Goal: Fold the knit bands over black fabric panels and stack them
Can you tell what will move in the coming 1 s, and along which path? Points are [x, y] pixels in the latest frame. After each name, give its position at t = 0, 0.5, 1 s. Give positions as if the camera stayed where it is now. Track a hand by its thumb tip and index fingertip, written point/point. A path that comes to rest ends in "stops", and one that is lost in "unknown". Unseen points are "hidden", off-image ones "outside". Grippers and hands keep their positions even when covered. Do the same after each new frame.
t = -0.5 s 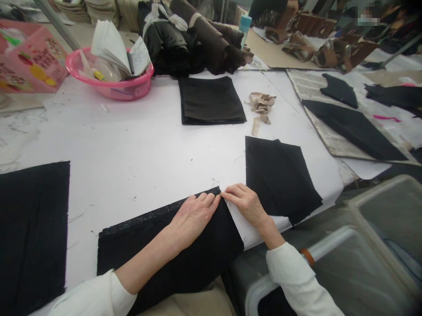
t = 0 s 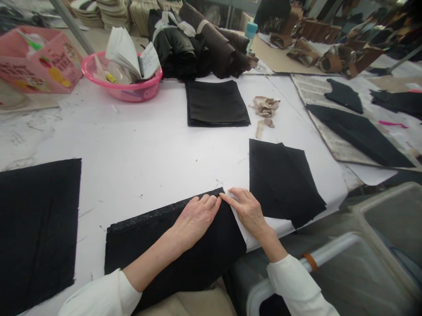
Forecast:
black fabric panel with folded edge: [178, 248] [176, 249] [173, 257]
left hand: [209, 209]/[219, 200] [165, 227]/[181, 213] [108, 256]/[114, 243]
right hand: [233, 201]/[221, 194] [233, 202]/[221, 195] [209, 207]/[206, 202]

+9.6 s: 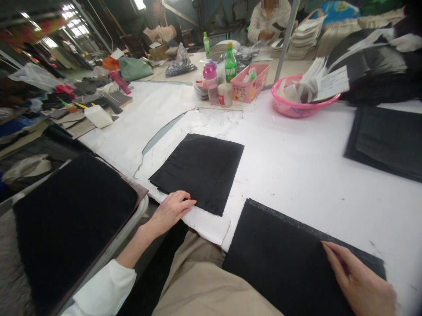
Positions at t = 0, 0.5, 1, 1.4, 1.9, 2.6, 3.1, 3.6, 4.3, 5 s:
black fabric panel with folded edge: [300, 266] [300, 266] [304, 273] [304, 271] [306, 268] [312, 271] [309, 272] [310, 275] [312, 271] [310, 260]
left hand: [189, 207]/[195, 202] [197, 210]/[201, 209] [253, 241]/[258, 234] [255, 221]/[260, 217] [254, 213]/[254, 205] [247, 212]/[242, 205] [263, 218]/[259, 219] [263, 218]/[260, 219] [261, 214]/[260, 211] [250, 208]/[254, 210]
right hand: [332, 253]/[331, 242] [330, 254]/[331, 253] [268, 219]/[267, 215] [267, 217]/[267, 216] [271, 220]/[269, 223] [272, 221]/[270, 225] [274, 224]/[276, 213] [396, 280]/[410, 270] [272, 219]/[267, 213] [276, 219]/[265, 211]

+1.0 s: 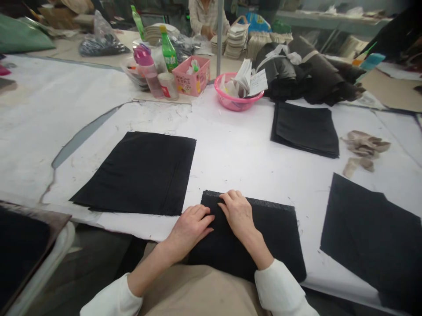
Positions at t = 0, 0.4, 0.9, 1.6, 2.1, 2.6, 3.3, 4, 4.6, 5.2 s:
black fabric panel with folded edge: [247, 237] [247, 235] [248, 233] [251, 233] [251, 234] [253, 236] [252, 233] [250, 225] stops
left hand: [212, 227]/[216, 219] [211, 209]/[216, 203] [210, 202]/[210, 194] [204, 202]/[198, 198] [218, 204]/[216, 206] [218, 204]/[216, 205] [216, 201]/[215, 198] [206, 198]/[211, 199] stops
right hand: [222, 203]/[221, 200] [221, 202]/[221, 201] [224, 203]/[223, 206] [225, 203]/[224, 207] [227, 206]/[227, 196] [299, 216]/[305, 207] [226, 202]/[222, 198] [228, 201]/[219, 196] stops

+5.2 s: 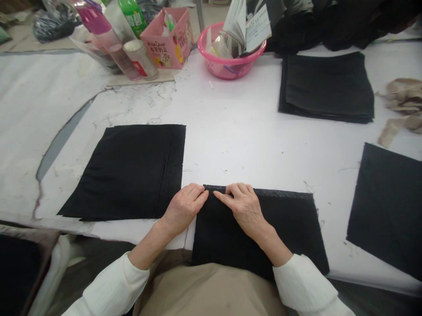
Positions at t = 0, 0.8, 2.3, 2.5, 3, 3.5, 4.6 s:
left hand: [203, 198]/[208, 194] [200, 202]/[207, 193] [210, 205]/[223, 195] [211, 205]/[226, 196] [220, 204]/[237, 196] [228, 205]/[244, 197] [245, 205]/[264, 199]
right hand: [227, 197]/[216, 192] [225, 198]/[213, 192] [252, 199]/[240, 195] [251, 200]/[241, 195] [257, 201]/[246, 196] [265, 202]/[254, 197] [290, 205]/[279, 200]

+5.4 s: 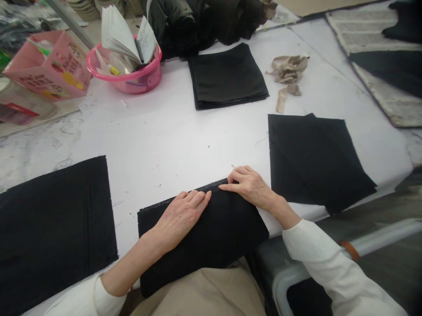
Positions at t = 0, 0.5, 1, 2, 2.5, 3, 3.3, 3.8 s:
black fabric panel with folded edge: [199, 235] [202, 235] [202, 231] [202, 230] [200, 231] [202, 229] [203, 230] [193, 242]
left hand: [196, 206]/[211, 194] [205, 202]/[222, 190] [212, 199]/[228, 186] [221, 195]/[236, 183] [224, 193]/[238, 181] [229, 195]/[238, 182] [188, 210]/[197, 194] [138, 238]/[141, 227]
right hand: [229, 187]/[220, 187] [238, 184]/[229, 184] [244, 181]/[235, 183] [249, 178]/[242, 173] [250, 181]/[243, 182] [255, 185]/[241, 178] [253, 186]/[238, 179] [240, 187]/[231, 180]

